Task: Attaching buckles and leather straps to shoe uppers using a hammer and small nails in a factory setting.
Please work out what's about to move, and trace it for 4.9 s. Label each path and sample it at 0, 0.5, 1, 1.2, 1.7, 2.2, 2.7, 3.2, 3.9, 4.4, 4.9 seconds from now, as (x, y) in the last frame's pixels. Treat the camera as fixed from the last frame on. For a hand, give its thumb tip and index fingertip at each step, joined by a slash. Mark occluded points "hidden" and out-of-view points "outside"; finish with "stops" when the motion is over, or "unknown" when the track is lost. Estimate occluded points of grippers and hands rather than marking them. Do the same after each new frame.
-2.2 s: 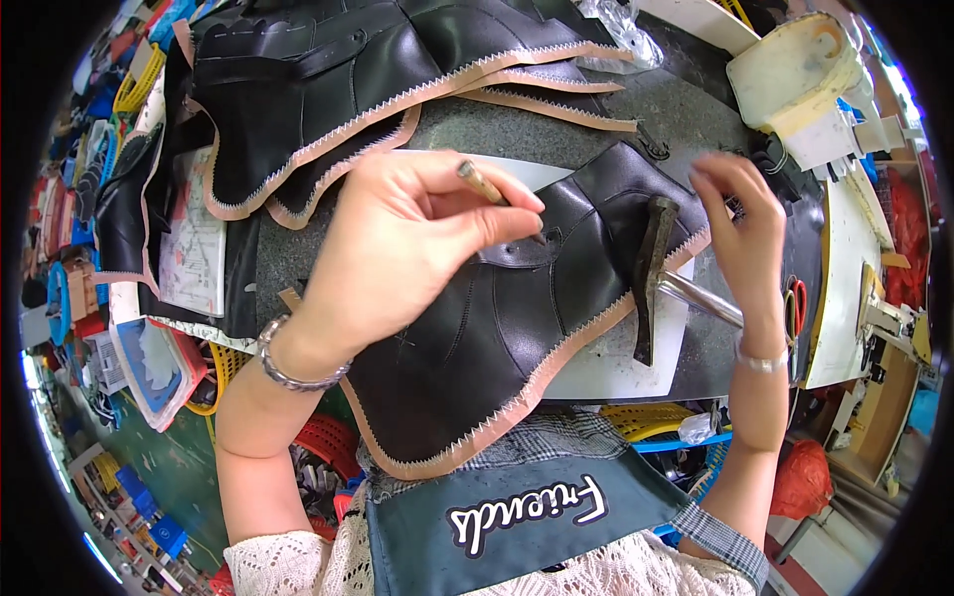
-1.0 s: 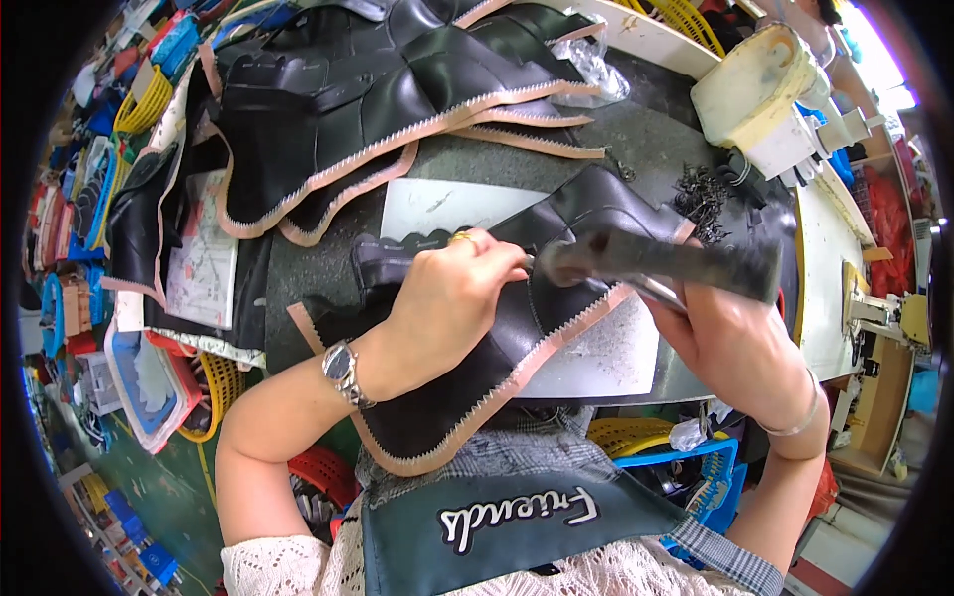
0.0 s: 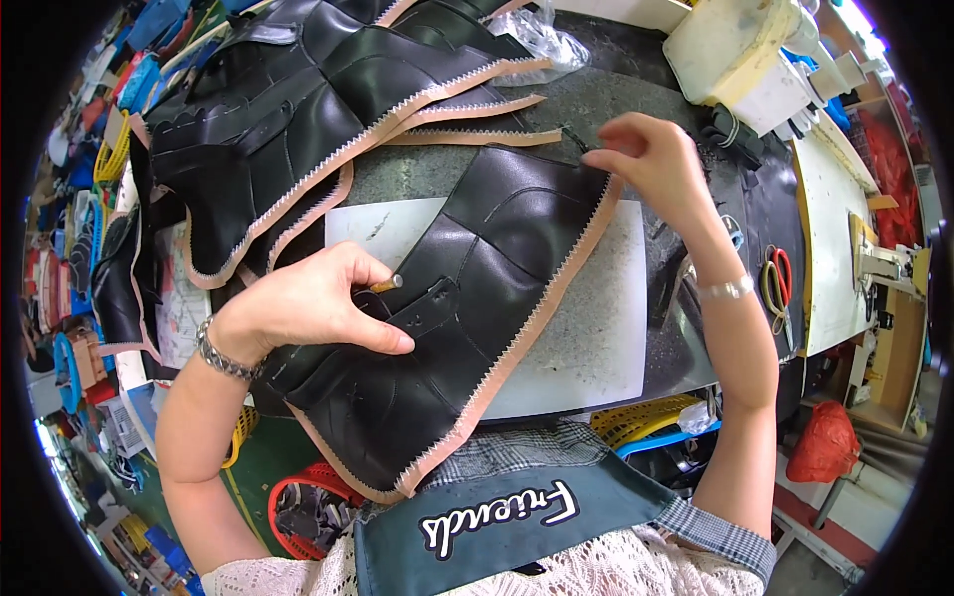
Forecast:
black leather shoe upper with tan edge: (462, 305) (420, 324) (418, 331) (418, 331) (428, 325) (429, 323) (429, 315) (444, 329) (433, 325) (430, 326) (409, 355)
brass-colored punch tool: (385, 283) (385, 288) (392, 302) (395, 306) (392, 323) (389, 318) (397, 320) (426, 336) (440, 343) (441, 338) (433, 346)
small dark metal buckle: (587, 150) (427, 346) (434, 340) (440, 332) (449, 334) (451, 331) (441, 315) hidden hidden hidden hidden
left hand: (406, 354)/(395, 332) (404, 354)/(410, 334) (411, 364)/(409, 341) (422, 361)/(409, 337) (431, 362)/(416, 341) (437, 361)/(421, 331) (436, 340)/(414, 324) (418, 334)/(429, 295) (405, 331)/(424, 295) (411, 317)/(418, 306) (401, 333)/(404, 321)
right hand: (611, 154)/(616, 140) (465, 347)/(441, 331) (456, 339)/(460, 308) (451, 332)/(458, 301) (461, 338)/(501, 317) (469, 328)/(509, 311) (461, 313)/(475, 277) (485, 297)/(468, 291) (493, 323)/(474, 285) (487, 316)/(483, 295) (466, 330)/(445, 296)

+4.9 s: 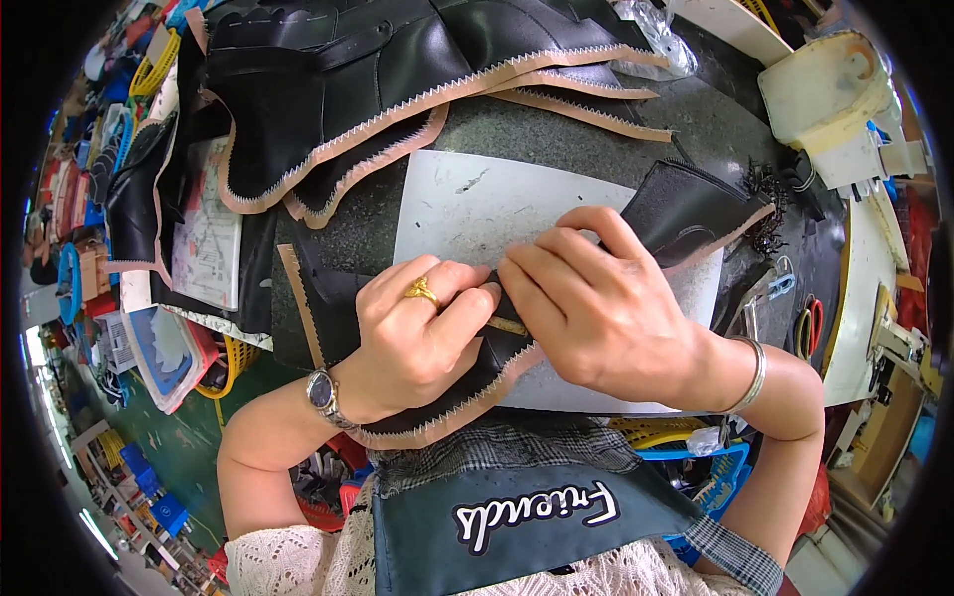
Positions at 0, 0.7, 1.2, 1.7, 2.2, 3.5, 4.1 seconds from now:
black leather shoe upper with tan edge: (499, 335) (502, 315) (500, 300) (490, 272) (190, 97) (328, 38) (328, 38)
metal hammer: (745, 305) (745, 305) (745, 305) (745, 305) (745, 305) (745, 305) (824, 283)
brass-colored punch tool: (507, 325) (506, 291) (490, 273) (464, 179) hidden (590, 282) (501, 185)
small dark metal buckle: hidden hidden hidden (498, 225) (117, 83) hidden hidden
left hand: (470, 303)/(483, 292) (469, 281)/(475, 273) (453, 271)/(457, 259) (460, 237)/(472, 208) (101, 130)/(114, 96) (548, 335)/(591, 327) (536, 204)/(538, 199)
right hand: (549, 315)/(537, 274) (526, 284)/(532, 269) (524, 271)/(532, 264) (572, 278)/(546, 235) (681, 157)/(687, 112) (751, 353)/(776, 322) (781, 316)/(786, 322)

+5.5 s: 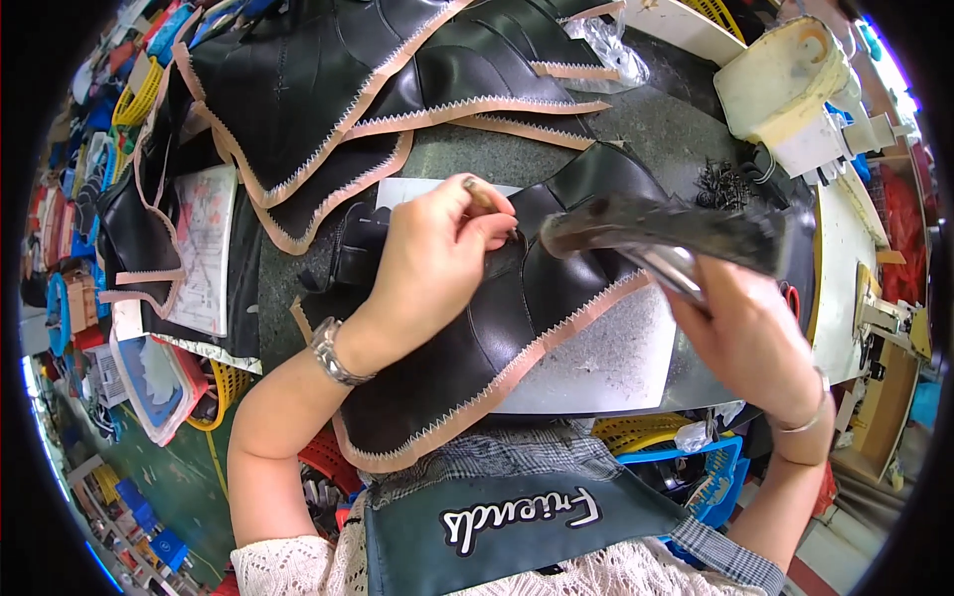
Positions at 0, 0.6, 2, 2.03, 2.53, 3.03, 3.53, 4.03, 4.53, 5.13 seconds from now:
black leather shoe upper with tan edge: (499, 298) (499, 298) (499, 298) (499, 298) (499, 298) (511, 318) (524, 291) (516, 286) (503, 293) (483, 303)
metal hammer: (663, 241) (607, 278) (602, 274) (603, 274) (603, 277) (673, 268) (764, 322) (745, 307) stops
brass-colored punch tool: (481, 198) (453, 222) (462, 213) (461, 214) (464, 218) (459, 202) (454, 185) (451, 200) (452, 235) (447, 270)
small dark metal buckle: hidden hidden hidden hidden hidden hidden hidden (729, 238) (704, 253) (494, 323)
left hand: (511, 219)/(510, 218) (479, 242)/(480, 242) (481, 240)/(484, 237) (480, 240)/(484, 237) (484, 245)/(485, 239) (507, 274)/(516, 264) (459, 288)/(442, 196) (452, 282)/(444, 206) (466, 305)/(444, 273) (466, 338)/(450, 299)
right hand: (668, 303)/(686, 263) (616, 315)/(623, 283) (625, 324)/(628, 283) (625, 322)/(628, 282) (624, 323)/(621, 282) (689, 318)/(692, 288) (752, 350)/(764, 346) (721, 246)/(736, 230) (716, 260)/(722, 243) (503, 327)/(496, 323)

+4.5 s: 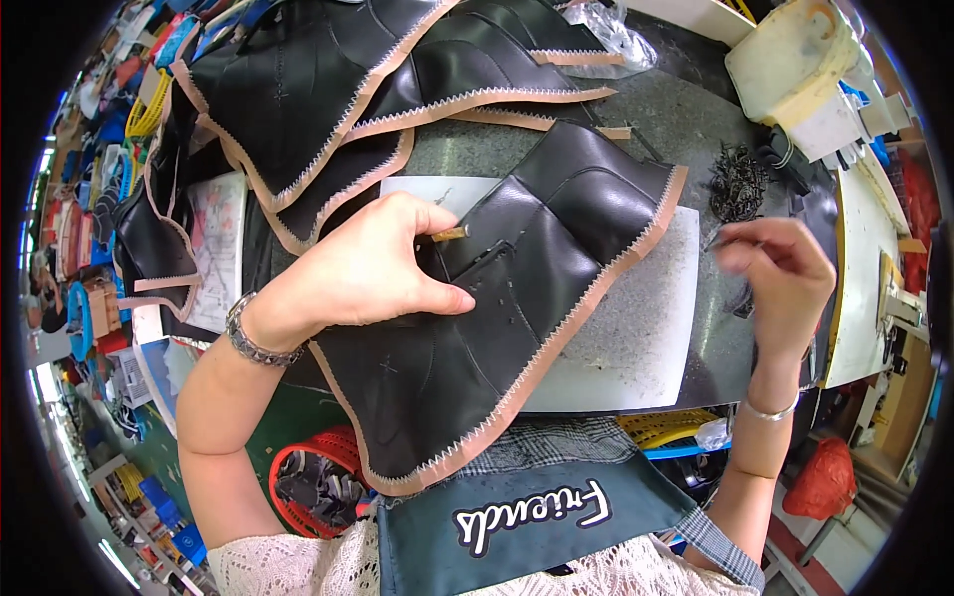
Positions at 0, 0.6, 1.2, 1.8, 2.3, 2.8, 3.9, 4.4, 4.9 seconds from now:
black leather shoe upper with tan edge: (499, 291) (483, 302) (486, 306) (486, 299) (505, 313) (501, 316) (488, 318) (486, 324) (492, 331)
brass-colored punch tool: (447, 234) (441, 270) (452, 288) (445, 287) (486, 331) (476, 337) (465, 270) (471, 261) (478, 291)
small dark metal buckle: (714, 240) (492, 323) (501, 307) (494, 302) hidden hidden hidden hidden hidden
left hand: (464, 305)/(441, 272) (462, 339)/(445, 299) (472, 344)/(445, 306) (472, 327)/(444, 299) (454, 317)/(479, 279) (452, 307)/(475, 267) (464, 284)/(469, 277) (467, 273)/(475, 268) (470, 292)/(476, 270)
right hand: (728, 246)/(733, 229) (501, 326)/(494, 322) (501, 313)/(504, 303) (500, 309)/(513, 311) (535, 297)/(531, 282) (533, 292)/(528, 284) (534, 334)/(506, 298) (535, 334)/(504, 296) (510, 284)/(491, 239)

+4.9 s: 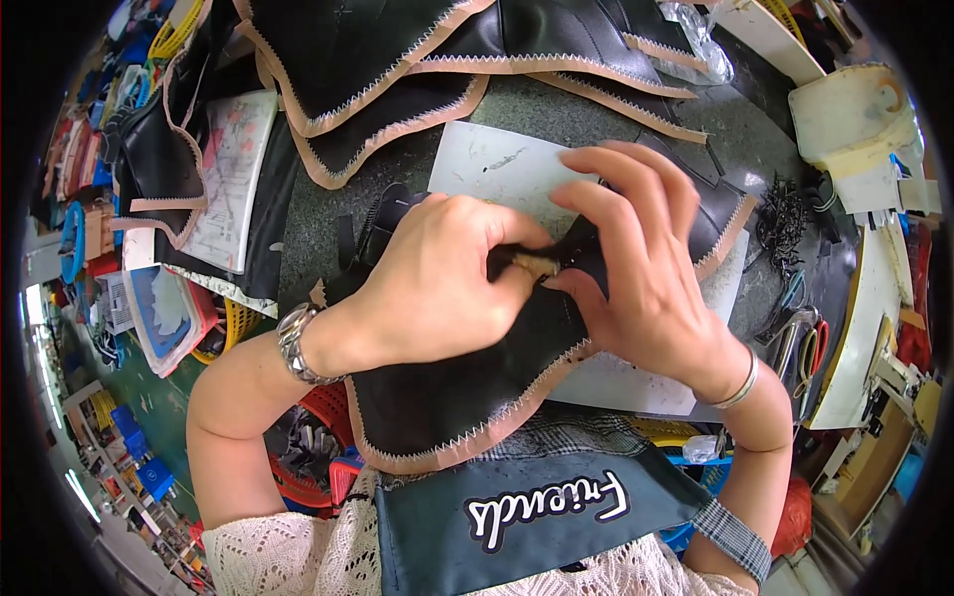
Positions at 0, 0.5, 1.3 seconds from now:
black leather shoe upper with tan edge: (537, 310) (539, 327) (553, 325)
brass-colored punch tool: (534, 265) (533, 321) (552, 317)
left hand: (525, 265)/(534, 242) (497, 304)/(518, 290) (519, 304)/(536, 273)
right hand: (573, 265)/(570, 214) (589, 328)/(585, 290) (598, 317)/(599, 283)

